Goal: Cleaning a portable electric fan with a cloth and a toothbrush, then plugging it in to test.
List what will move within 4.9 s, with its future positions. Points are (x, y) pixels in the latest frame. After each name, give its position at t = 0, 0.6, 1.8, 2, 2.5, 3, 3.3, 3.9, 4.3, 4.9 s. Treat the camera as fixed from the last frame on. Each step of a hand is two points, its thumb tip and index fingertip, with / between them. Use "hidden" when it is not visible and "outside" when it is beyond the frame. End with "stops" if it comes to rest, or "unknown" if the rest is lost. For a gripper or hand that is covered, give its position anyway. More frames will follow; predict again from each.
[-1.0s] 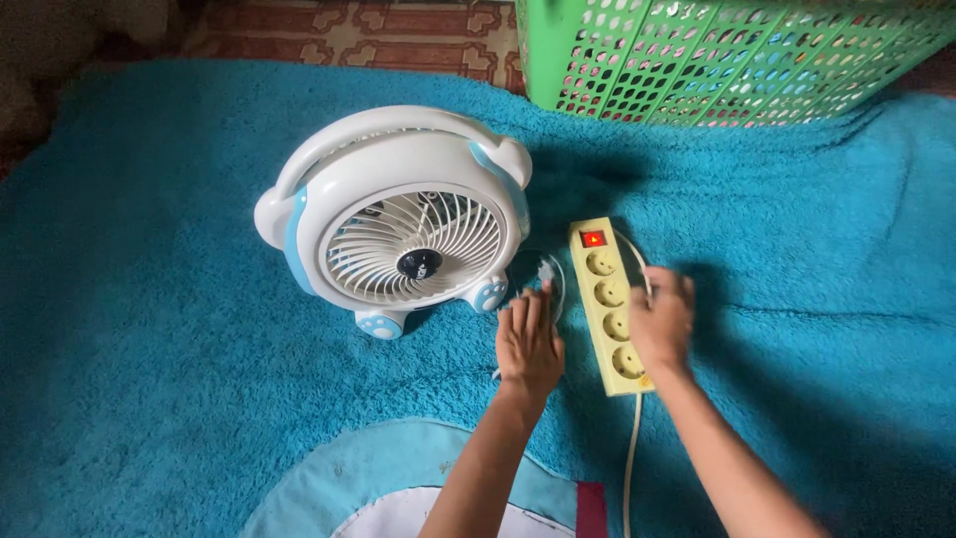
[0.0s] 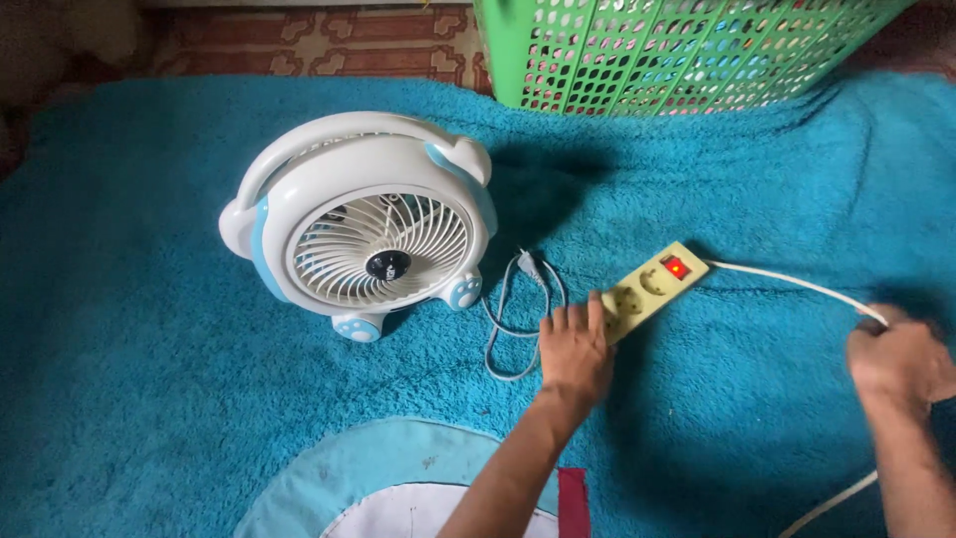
yellow power strip: (639, 294) (670, 294) (668, 237) (660, 237) stops
grey fan plug with cord: (529, 265) (529, 265) (529, 265) (529, 265) (540, 255) (611, 281) (667, 271) (661, 275) (673, 264) (677, 199)
left hand: (609, 346)/(591, 290) (613, 303)/(642, 258) (550, 366)/(529, 313) (549, 341)/(529, 298) (570, 360)/(533, 286) (476, 335)/(456, 287) (476, 340)/(462, 290) (529, 343)/(524, 285) (514, 343)/(497, 291) (511, 343)/(488, 289)
right hand: (872, 324)/(868, 315) (671, 320)/(674, 243) (663, 263)/(640, 223) (580, 278)/(588, 259) (583, 291)/(583, 262) (640, 283)/(665, 284) (700, 296)/(717, 272) (666, 292)/(677, 271) (688, 275)/(687, 253) (674, 190)/(690, 192)

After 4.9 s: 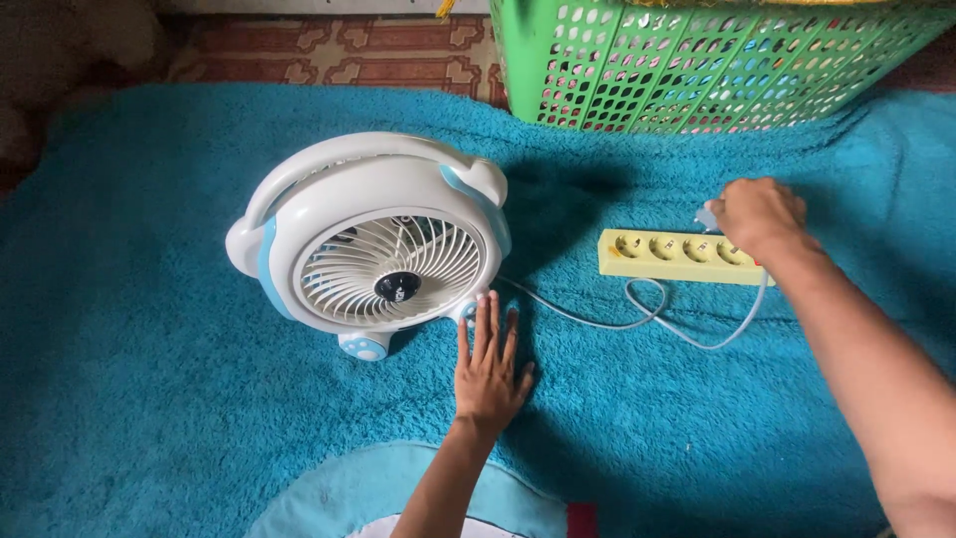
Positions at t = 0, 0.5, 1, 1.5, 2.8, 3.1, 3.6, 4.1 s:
grey fan plug with cord: (711, 217) (700, 227) (696, 246) stops
left hand: (534, 364)/(512, 307) (532, 362)/(508, 306) (532, 362)/(508, 306) (532, 362)/(507, 308) (430, 323)/(338, 316) (401, 327)/(333, 314) (387, 340)/(314, 320) (388, 340)/(325, 319)
right hand: (708, 207)/(724, 209) (694, 218)/(714, 217) (689, 235)/(705, 237) (693, 240)/(707, 240) (569, 217)/(584, 167) (502, 254)/(510, 197) (483, 278)/(501, 219) (488, 284)/(505, 228)

